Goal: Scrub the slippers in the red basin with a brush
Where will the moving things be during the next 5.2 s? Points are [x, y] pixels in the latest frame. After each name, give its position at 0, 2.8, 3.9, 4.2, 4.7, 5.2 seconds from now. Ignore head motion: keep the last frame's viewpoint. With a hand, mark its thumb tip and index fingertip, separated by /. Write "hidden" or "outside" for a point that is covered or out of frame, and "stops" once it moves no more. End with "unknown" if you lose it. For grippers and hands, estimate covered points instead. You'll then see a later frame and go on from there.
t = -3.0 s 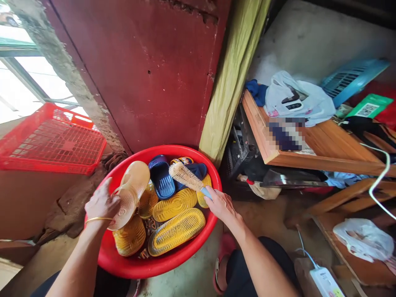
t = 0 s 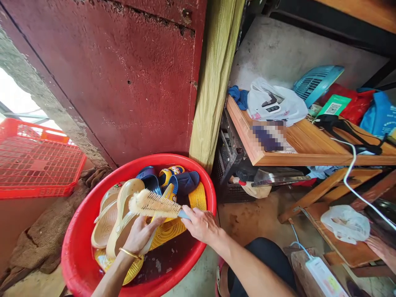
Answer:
scrub brush with blue handle: [158, 206] [165, 199] [159, 204] [163, 199] [168, 195] [168, 198]
left hand: [166, 217]/[163, 209] [161, 209]/[168, 206] unknown
right hand: [185, 217]/[184, 206] [187, 215]/[185, 203] [184, 219]/[182, 205] [184, 216]/[183, 204] [187, 215]/[183, 210] [185, 220]/[183, 218]

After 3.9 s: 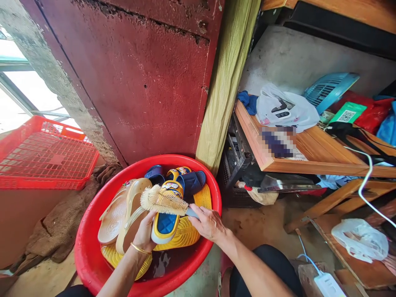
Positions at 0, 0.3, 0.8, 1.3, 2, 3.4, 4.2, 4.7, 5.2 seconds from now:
scrub brush with blue handle: [167, 203] [170, 199] [176, 195] [176, 198] [175, 198] [188, 190] [176, 201] [174, 202] [184, 209]
yellow slipper with blue insole: [166, 216] [165, 215] [166, 212] [166, 212] [166, 212] [169, 216] [168, 219] [169, 223] [170, 223]
right hand: [190, 220]/[189, 206] [191, 217]/[189, 204] [193, 216]/[190, 211] [191, 220]/[189, 219] [193, 219]/[190, 214] [199, 210]/[199, 198] [192, 222]/[186, 208] [192, 221]/[185, 209] [203, 226]/[194, 217]

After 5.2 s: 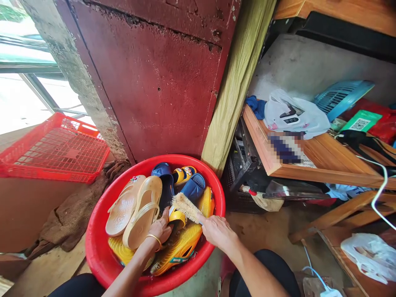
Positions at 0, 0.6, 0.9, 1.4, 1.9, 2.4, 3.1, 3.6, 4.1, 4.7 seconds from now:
scrub brush with blue handle: [189, 209] [191, 208] [188, 205] [188, 194] [183, 204] [182, 204] [185, 202] [185, 200] [186, 202] [192, 194]
yellow slipper with blue insole: [174, 221] [176, 220] [177, 219] [177, 217] [177, 218] [177, 217] [177, 217] [177, 216] [176, 217] [174, 211]
right hand: [206, 227]/[198, 217] [209, 226]/[200, 215] [204, 224]/[198, 212] [201, 216]/[198, 202] [201, 223]/[196, 209] [200, 224]/[195, 209] [200, 224]/[197, 208] [197, 221]/[194, 204] [203, 222]/[198, 207] [204, 216]/[201, 201]

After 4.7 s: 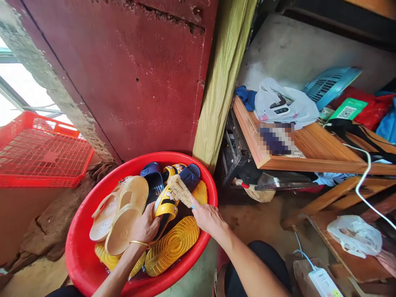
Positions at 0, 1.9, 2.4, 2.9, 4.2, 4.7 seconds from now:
scrub brush with blue handle: [183, 192] [155, 205] [172, 191] [175, 195] stops
yellow slipper with blue insole: [165, 210] hidden hidden hidden [105, 207] [105, 207]
right hand: [196, 214]/[193, 198] [179, 226]/[173, 207] [184, 218]/[181, 199] [191, 216]/[188, 199] [193, 214]/[191, 199] [194, 215]/[191, 201]

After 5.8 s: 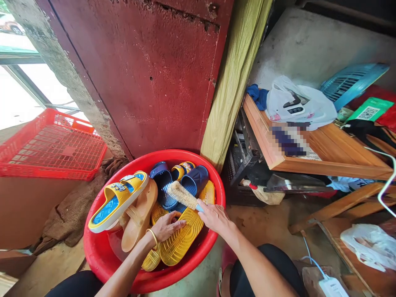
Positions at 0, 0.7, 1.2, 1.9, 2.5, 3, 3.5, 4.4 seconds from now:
scrub brush with blue handle: [184, 196] [184, 195] [184, 195] [188, 195] [187, 197] [186, 196] [175, 200] [187, 194]
yellow slipper with ridged sole: [181, 236] [181, 234] [181, 233] [178, 230] [176, 232] [173, 231] [173, 227] [172, 221]
left hand: [187, 223]/[184, 221] [187, 221]/[184, 221] [186, 218]/[184, 218] [181, 217]/[182, 219] [176, 220]/[176, 223] [174, 217]/[176, 218] unknown
right hand: [200, 215]/[197, 201] [200, 213]/[197, 199] [201, 214]/[197, 200] [201, 211]/[200, 203] [201, 211]/[198, 208] [198, 212]/[197, 205] [194, 222]/[193, 208] [202, 213]/[199, 202]

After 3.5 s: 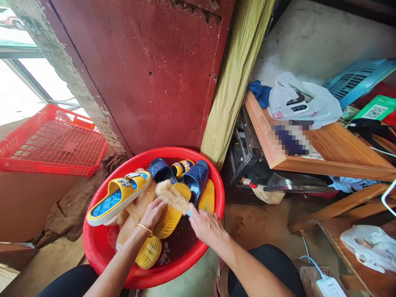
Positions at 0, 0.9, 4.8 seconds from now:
scrub brush with blue handle: [174, 198] [186, 192] [191, 187]
yellow slipper with ridged sole: [171, 225] [171, 218] [174, 217]
right hand: [192, 220]/[191, 206] [200, 211]/[198, 200] [201, 207]/[202, 196]

